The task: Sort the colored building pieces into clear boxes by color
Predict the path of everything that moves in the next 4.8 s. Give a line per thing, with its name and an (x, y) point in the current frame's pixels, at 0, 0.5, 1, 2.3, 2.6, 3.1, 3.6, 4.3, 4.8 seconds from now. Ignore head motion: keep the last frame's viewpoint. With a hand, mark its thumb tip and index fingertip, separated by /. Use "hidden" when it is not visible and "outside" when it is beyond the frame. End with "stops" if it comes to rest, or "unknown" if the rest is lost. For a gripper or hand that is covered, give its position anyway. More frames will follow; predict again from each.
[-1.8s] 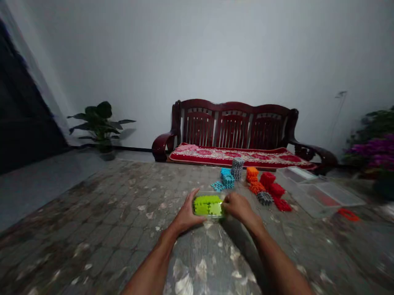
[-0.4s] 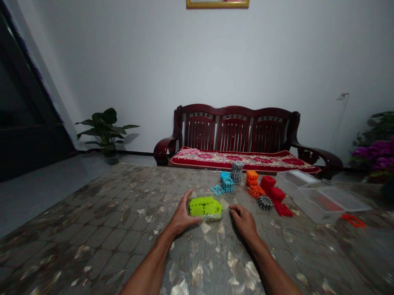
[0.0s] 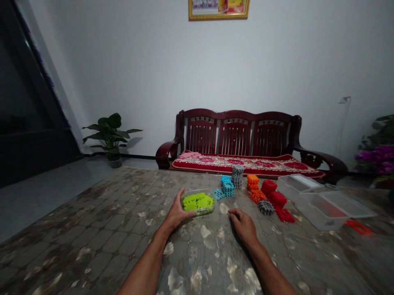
clear box of lime green pieces: (198, 203) (197, 195) (197, 182) (199, 178) stops
clear plastic box: hidden hidden hidden outside outside outside (300, 213) (225, 216) (224, 215)
clear plastic lid: hidden hidden hidden outside outside outside (298, 206) (226, 209) (225, 208)
left hand: (195, 212)/(184, 188) (194, 202)/(185, 181) (196, 188)/(188, 170) (194, 208)/(193, 199) (195, 212)/(195, 202) (194, 213)/(195, 204) (200, 215)/(203, 208) (210, 217)/(210, 206) (211, 217)/(212, 206)
right hand: (232, 214)/(227, 213) (231, 214)/(227, 213) (231, 214)/(227, 213) (231, 217)/(226, 213) (289, 215)/(280, 206) (385, 258)/(376, 253) (289, 230)/(282, 221) (212, 231)/(211, 228) (216, 228)/(214, 227)

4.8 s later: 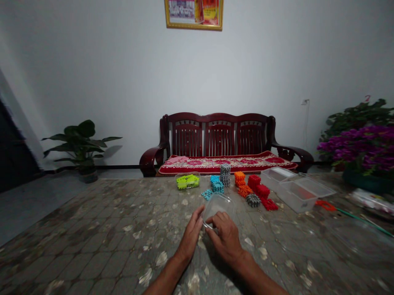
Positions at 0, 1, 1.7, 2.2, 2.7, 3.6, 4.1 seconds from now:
clear plastic box: (215, 210) (209, 223) (209, 223) (209, 223) (206, 219) (202, 215) (201, 214)
clear plastic lid: (217, 206) (232, 196) (260, 196) (292, 221) stops
short stack of gray pieces: (253, 200) (253, 200) (253, 200) (253, 200) (253, 200) (252, 199) (239, 204)
left hand: (203, 217)/(204, 207) (202, 221)/(207, 214) (188, 213)/(191, 208) (190, 211)/(190, 204) (202, 229)/(205, 213) (198, 224)/(199, 215) (196, 226)/(197, 218)
right hand: (209, 227)/(207, 227) (232, 206)/(231, 204) (257, 203)/(253, 199) (267, 214)/(266, 207) (269, 217)/(267, 216) (250, 203)/(258, 195) (241, 209)/(243, 201)

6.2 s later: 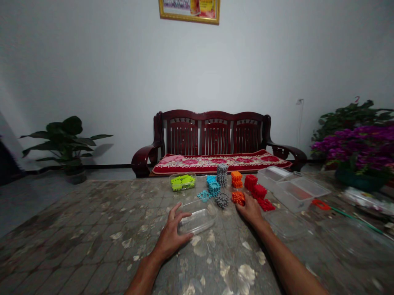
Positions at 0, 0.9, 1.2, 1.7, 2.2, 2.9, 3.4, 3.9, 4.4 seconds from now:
clear plastic box: (196, 220) (199, 226) (199, 225) (200, 226) (202, 229) stops
orange triangle piece: hidden (230, 212) (233, 213) (235, 204) (197, 230) stops
left hand: (187, 235)/(190, 217) (192, 248)/(191, 211) (193, 244)/(193, 214) stops
right hand: (239, 203)/(241, 194) (232, 218)/(231, 204) (233, 218)/(230, 209) (241, 206)/(237, 205) (208, 215)/(203, 209) (235, 211)/(231, 202) (230, 221)/(227, 205) (230, 221)/(226, 208) (230, 222)/(225, 211)

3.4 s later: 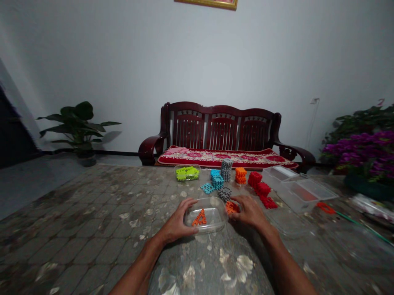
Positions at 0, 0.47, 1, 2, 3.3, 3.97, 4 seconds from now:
orange open frame piece: (231, 206) (232, 206) (232, 208) (209, 216) hidden (208, 217) (211, 216)
right hand: (232, 214)/(230, 199) (231, 214)/(228, 201) (232, 215)/(227, 204) (232, 203)/(226, 196) (204, 219)/(204, 216) (217, 209)/(210, 203) (218, 208)/(211, 202)

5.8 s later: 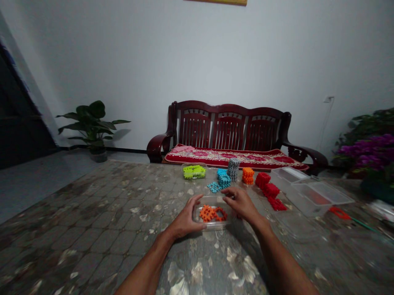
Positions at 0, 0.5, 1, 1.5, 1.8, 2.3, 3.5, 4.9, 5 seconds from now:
orange perforated square piece: hidden (239, 208) (242, 200) (268, 253) (268, 253) (259, 218) (229, 202) (221, 213) (221, 213)
orange solid square piece: hidden hidden (241, 210) (241, 210) (241, 210) (241, 210) hidden (234, 197) (228, 199)
right hand: (225, 199)/(220, 193) (242, 217)/(237, 201) (240, 200)/(234, 187) (251, 211)/(249, 210) (268, 251)/(257, 230) (262, 218)/(258, 217) (233, 209)/(223, 192) (235, 205)/(231, 192) (227, 208)/(224, 194)

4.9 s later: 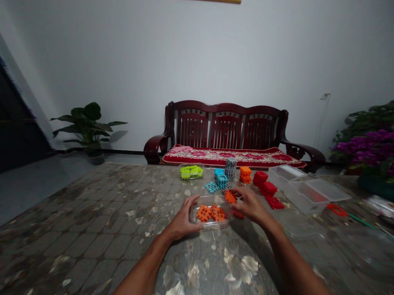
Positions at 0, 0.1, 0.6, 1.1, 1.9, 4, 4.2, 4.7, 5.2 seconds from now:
clear plastic box: (210, 213) (210, 213) (209, 212) (209, 212) (210, 212) (204, 206) stops
orange solid square piece: (230, 197) (224, 199) (200, 209) stops
orange solid square piece: (238, 213) (238, 213) (238, 213) (236, 210) (211, 205) stops
left hand: (203, 227)/(200, 197) (203, 227)/(200, 197) (204, 227)/(200, 196) (204, 227)/(199, 197) (203, 225)/(199, 196) (200, 215)/(192, 193) stops
right hand: (232, 205)/(228, 192) (224, 208)/(221, 194) (227, 197)/(222, 193) (240, 217)/(237, 205) (239, 227)/(235, 220) (244, 185)/(249, 175) (245, 183)/(253, 174) (243, 180)/(253, 171) (243, 179)/(254, 171)

